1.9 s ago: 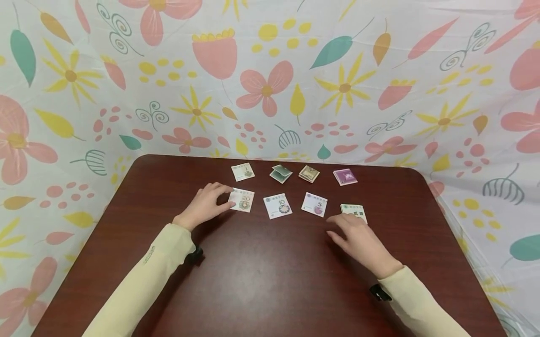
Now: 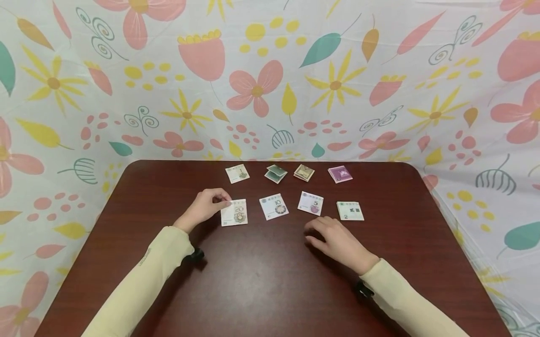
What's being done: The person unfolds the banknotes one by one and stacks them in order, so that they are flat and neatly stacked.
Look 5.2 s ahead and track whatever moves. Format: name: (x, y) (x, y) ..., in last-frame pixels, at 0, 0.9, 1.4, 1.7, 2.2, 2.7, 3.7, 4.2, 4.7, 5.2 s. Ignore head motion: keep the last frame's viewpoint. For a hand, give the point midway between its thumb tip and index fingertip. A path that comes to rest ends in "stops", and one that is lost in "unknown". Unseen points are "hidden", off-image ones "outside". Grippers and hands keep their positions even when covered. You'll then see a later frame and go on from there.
beige 20 banknote: (234, 213) (263, 229) (279, 234) (284, 234) (288, 230) (287, 229) (287, 229) (285, 227) (286, 239) (284, 241)
left hand: (239, 203) (268, 218) (284, 223) (288, 222) (283, 221) (282, 223) (271, 222) (266, 222) (269, 235) (268, 238)
right hand: (315, 236) (304, 227) (298, 223) (302, 224) (306, 220) (304, 217) (310, 218) (317, 221) (318, 236) (316, 239)

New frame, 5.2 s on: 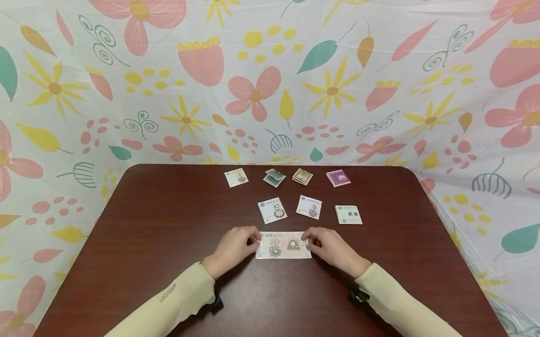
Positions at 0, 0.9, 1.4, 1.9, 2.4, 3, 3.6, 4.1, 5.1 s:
blue 10 banknote: (273, 211) (273, 211) (273, 210) (273, 210) (272, 210) (272, 209) (278, 217) (283, 230) (285, 228)
left hand: (267, 242) (268, 219) (272, 207) (271, 209) (271, 206) (271, 204) (278, 207) (285, 218) (281, 221)
right hand: (314, 242) (315, 243) (315, 243) (315, 244) (315, 244) (315, 243) (309, 225) (302, 217) (304, 215)

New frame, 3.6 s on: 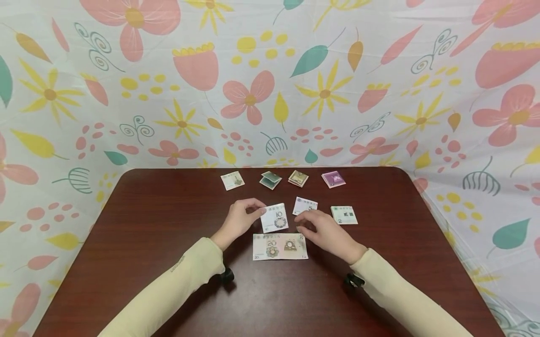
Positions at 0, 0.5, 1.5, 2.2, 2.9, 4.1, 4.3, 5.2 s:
blue 10 banknote: (274, 218) (279, 231) (281, 228) (281, 226) (278, 225) (277, 222) (277, 225) (279, 242)
left hand: (274, 209) (281, 220) (277, 223) (280, 220) (275, 218) (260, 219) (261, 221) (267, 241)
right hand: (305, 225) (298, 218) (300, 215) (299, 212) (299, 212) (308, 223) (308, 227) (311, 244)

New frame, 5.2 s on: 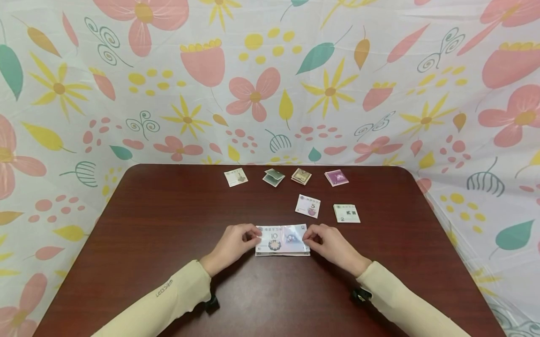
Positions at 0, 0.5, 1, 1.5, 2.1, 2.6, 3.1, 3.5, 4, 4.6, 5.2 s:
right hand: (313, 242) (313, 245) (311, 245) (313, 245) (315, 245) (322, 226) (325, 208) (324, 205) (325, 209) (328, 205) (326, 209)

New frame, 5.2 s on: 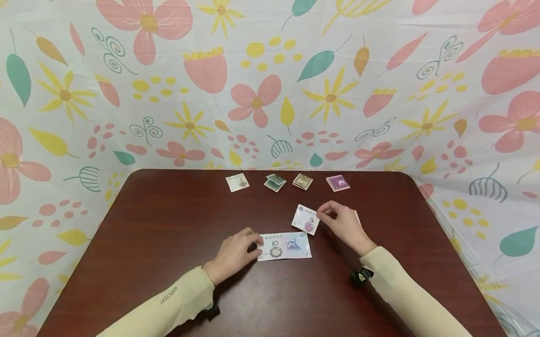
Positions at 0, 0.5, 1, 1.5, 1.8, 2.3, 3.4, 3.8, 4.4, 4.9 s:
purple 5 banknote: (305, 219) (299, 227) (292, 234) (286, 233) (285, 233) (284, 233) (282, 232) (280, 230) (281, 228) (285, 229)
left hand: (271, 248) (271, 246) (277, 240) (281, 235) (280, 235) (279, 233) (279, 231) (278, 229) (274, 227) (272, 228)
right hand: (327, 213) (320, 220) (313, 226) (307, 226) (305, 225) (304, 225) (300, 222) (301, 222) (305, 222) (311, 223)

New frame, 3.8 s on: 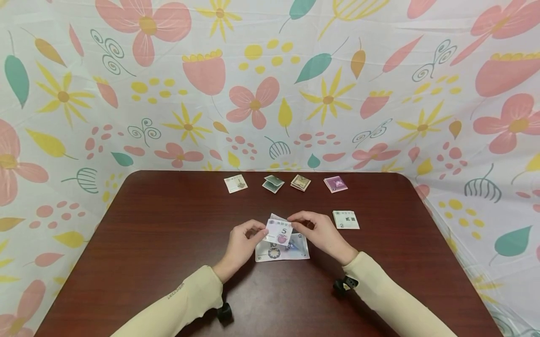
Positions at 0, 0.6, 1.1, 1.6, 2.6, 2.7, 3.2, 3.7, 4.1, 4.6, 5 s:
purple 5 banknote: (278, 230) (279, 229) (283, 229) (283, 228) (282, 236) (282, 238) (282, 245) stops
left hand: (276, 230) (272, 228) (270, 228) (267, 229) (268, 240) (268, 242) (269, 248) stops
right hand: (299, 223) (303, 223) (309, 224) (310, 221) (311, 236) (311, 238) (310, 244) stops

